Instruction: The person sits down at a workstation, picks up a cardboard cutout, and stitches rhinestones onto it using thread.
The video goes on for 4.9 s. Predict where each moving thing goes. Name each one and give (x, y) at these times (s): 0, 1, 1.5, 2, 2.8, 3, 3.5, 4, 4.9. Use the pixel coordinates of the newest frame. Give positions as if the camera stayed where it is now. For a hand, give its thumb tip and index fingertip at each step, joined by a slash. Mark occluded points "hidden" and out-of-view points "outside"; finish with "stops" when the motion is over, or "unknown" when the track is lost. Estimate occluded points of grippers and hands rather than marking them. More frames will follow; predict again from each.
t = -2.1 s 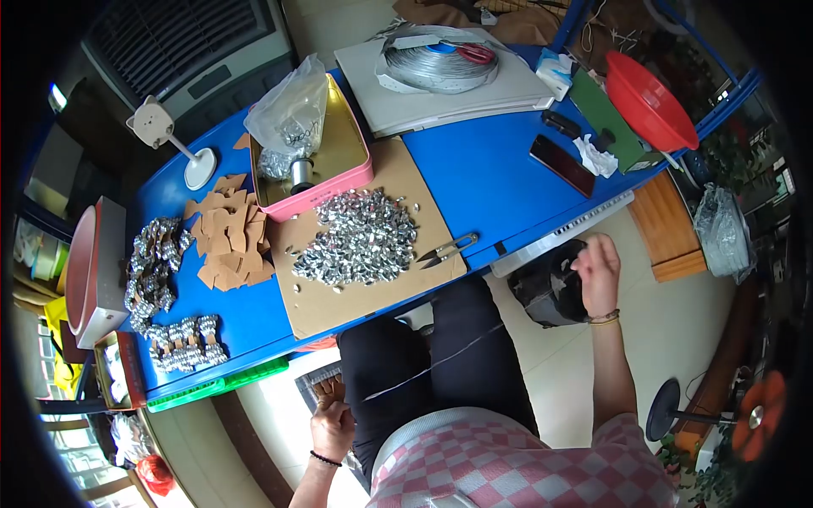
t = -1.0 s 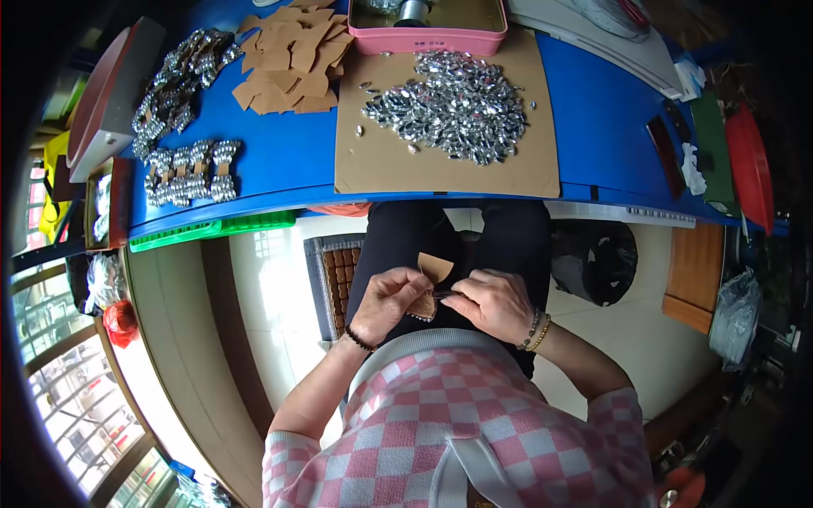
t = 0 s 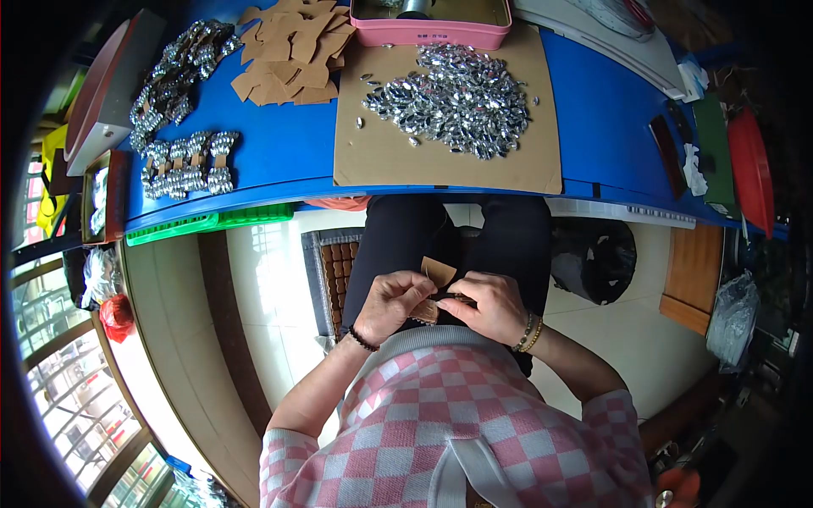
black thread snips: (459, 298) (579, 149) stops
brown cardboard cutout with rhinestones: (438, 301) (454, 341) (309, 342) (366, 315) (390, 337) (396, 360) (405, 315) (399, 285) (407, 272)
needle and thread: hidden hidden (471, 329) (428, 308) (439, 320) (419, 323) (423, 304) (418, 278) (430, 258)
right hand: (446, 304)/(456, 295) (467, 289)/(460, 237) (577, 316)/(573, 314) (639, 309)/(634, 304) (455, 313)/(446, 309) (430, 323)/(418, 322) (428, 306)/(429, 304) (433, 287)/(429, 279) (444, 265)/(439, 258)

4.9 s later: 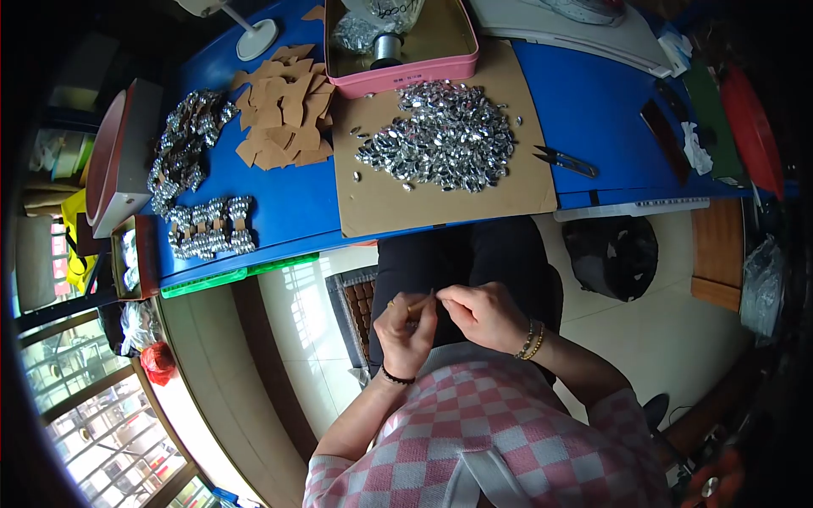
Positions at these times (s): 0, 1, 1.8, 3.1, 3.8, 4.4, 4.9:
brown cardboard cutout with rhinestones: (417, 309) (438, 317) (384, 299) (429, 335) (433, 335) (420, 326) (411, 320)
needle and thread: (434, 295) (455, 298) (515, 299) (445, 317) (448, 313) (450, 311) (444, 272)
left hand: (432, 305)/(428, 300) (452, 321)/(455, 313) (380, 296)/(384, 291) (429, 315)/(434, 314) (435, 320)/(439, 317) (392, 319)/(394, 314) (354, 198)/(347, 186)
right hand: (448, 299)/(443, 293) (460, 294)/(457, 299) (585, 249)/(581, 254) (459, 320)/(450, 313) (442, 315)/(438, 304) (678, 240)/(673, 239) (536, 236)/(533, 237)

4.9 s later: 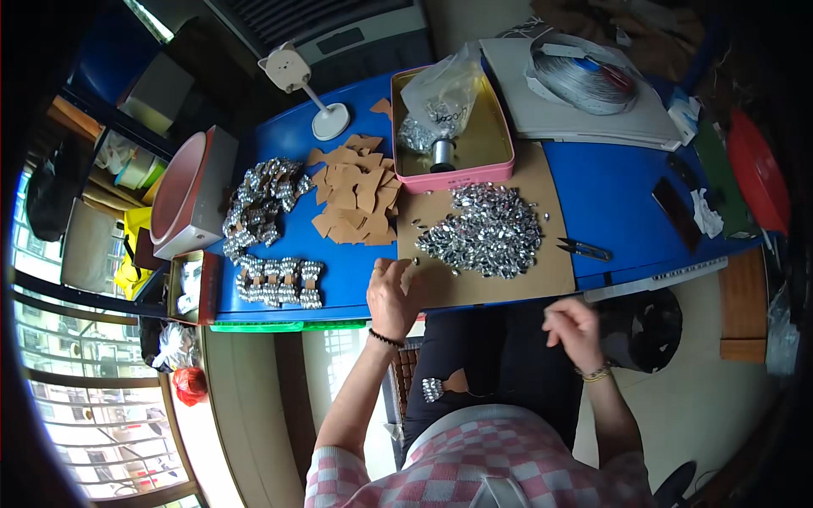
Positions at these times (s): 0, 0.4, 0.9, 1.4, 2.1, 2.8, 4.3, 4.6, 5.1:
needle and thread: (480, 341) (476, 303) (467, 290) (471, 291) (489, 285) (476, 283) (476, 289) (492, 287) (513, 268)
silver rhinestone: (415, 260) (436, 272) (463, 286) (466, 288) (469, 286) (472, 285) (470, 288) hidden hidden
left hand: (415, 278)/(411, 268) (416, 267)/(417, 265) (451, 286)/(459, 288) (457, 289)/(463, 289) (474, 299)/(474, 293) (466, 287)/(469, 285) (464, 293)/(470, 285) (477, 300)/(481, 295) (482, 284)/(488, 275)
right hand: (553, 313)/(551, 314) (487, 308)/(487, 303) (478, 296)/(473, 285) (480, 296)/(478, 290) (492, 275)/(494, 277) (487, 287)/(484, 283) (486, 295)/(483, 288) (487, 293)/(489, 291) (517, 270)/(516, 275)

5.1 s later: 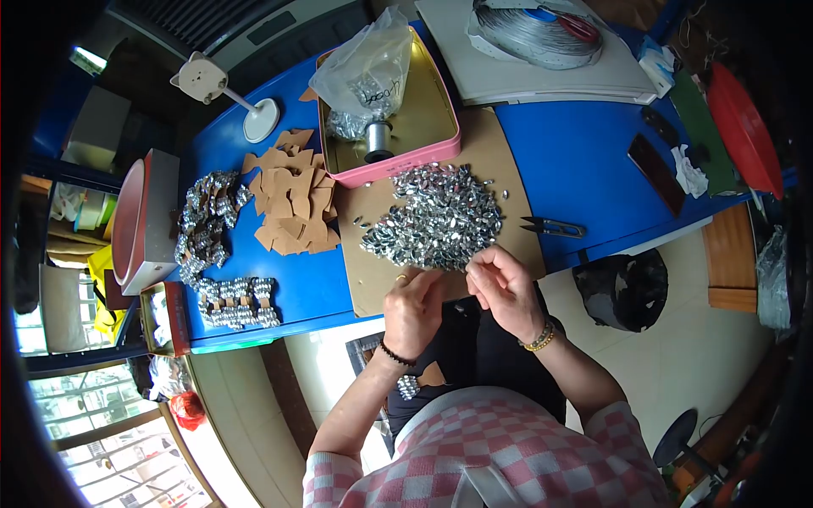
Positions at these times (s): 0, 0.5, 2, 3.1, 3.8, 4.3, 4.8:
needle and thread: (465, 269) (451, 282) (466, 281) (443, 284) (438, 288) (439, 290) (448, 299)
left hand: (435, 285)/(439, 275) (438, 282)/(436, 278) (432, 292)/(434, 282) (432, 289)/(434, 283) (428, 293)/(428, 289) (431, 297)/(430, 291) (446, 310)/(447, 305)
right hand: (470, 271)/(470, 276) (463, 289)/(460, 282) (475, 279)/(472, 283) (457, 293)/(451, 283) (452, 302)/(444, 287) (453, 301)/(446, 288) (452, 299)/(450, 291)

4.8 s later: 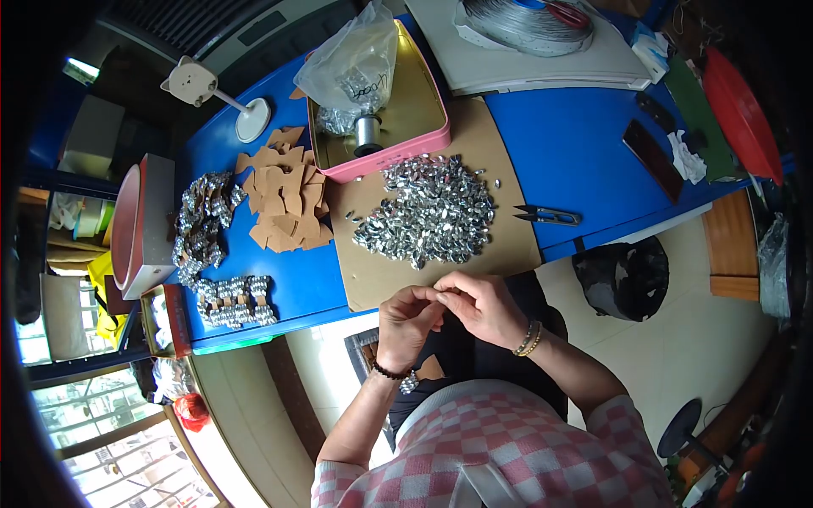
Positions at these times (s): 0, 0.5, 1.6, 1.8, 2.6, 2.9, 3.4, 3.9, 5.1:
needle and thread: (440, 291) (451, 264) (431, 287) (432, 286) (444, 291) (451, 274) (439, 280) (432, 284) (456, 265)
silver rhinestone: hidden (419, 266) (426, 284) (427, 285) hidden hidden hidden hidden hidden
left hand: (439, 303)/(440, 297) (414, 269)/(414, 263) (422, 291)/(421, 282) (421, 293)/(421, 284) (436, 301)/(437, 294) (416, 280)/(412, 270) (406, 267)/(405, 263) (418, 284)/(424, 281) (402, 263)/(411, 254)
right hand: (444, 291)/(442, 283) (460, 271)/(457, 277) (449, 296)/(439, 286) (449, 297)/(438, 286) (449, 283)/(448, 278) (453, 280)/(454, 281) (449, 286)/(448, 281) (447, 294)/(439, 283) (459, 271)/(459, 276)

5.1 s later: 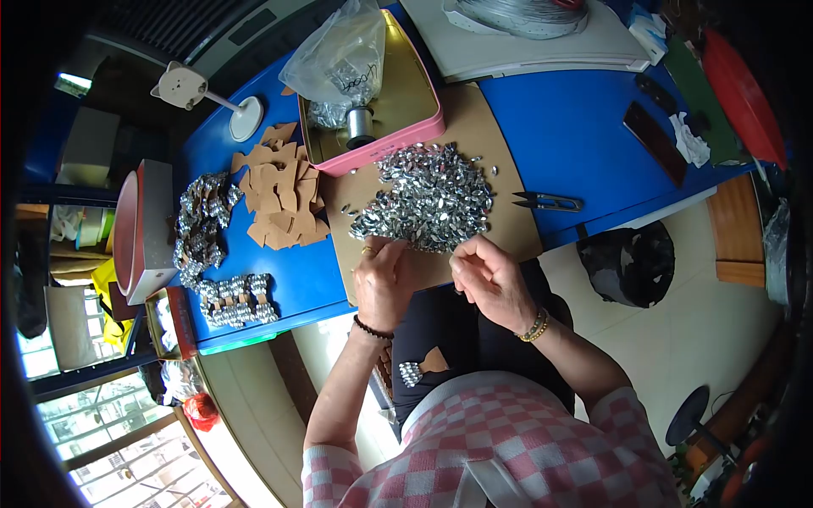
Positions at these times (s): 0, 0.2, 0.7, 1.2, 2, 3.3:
brown cardboard cutout with rhinestones: (426, 366) (426, 366) (426, 366) (426, 366) (426, 366) (360, 416)
needle and thread: (452, 257) (453, 262) (433, 276) (428, 280) (451, 286) hidden
silver rhinestone: hidden hidden (428, 273) (423, 279) (439, 291) hidden
left hand: (399, 256)/(406, 246) (397, 249)/(403, 242) (418, 277)/(424, 273) (416, 284)/(417, 279) (434, 301)/(433, 298) (369, 416)/(385, 403)
right hand: (455, 262)/(456, 267) (454, 268)/(457, 271) (448, 284)/(441, 275) (444, 291)/(435, 279) (446, 294)/(446, 295) (383, 416)/(389, 419)

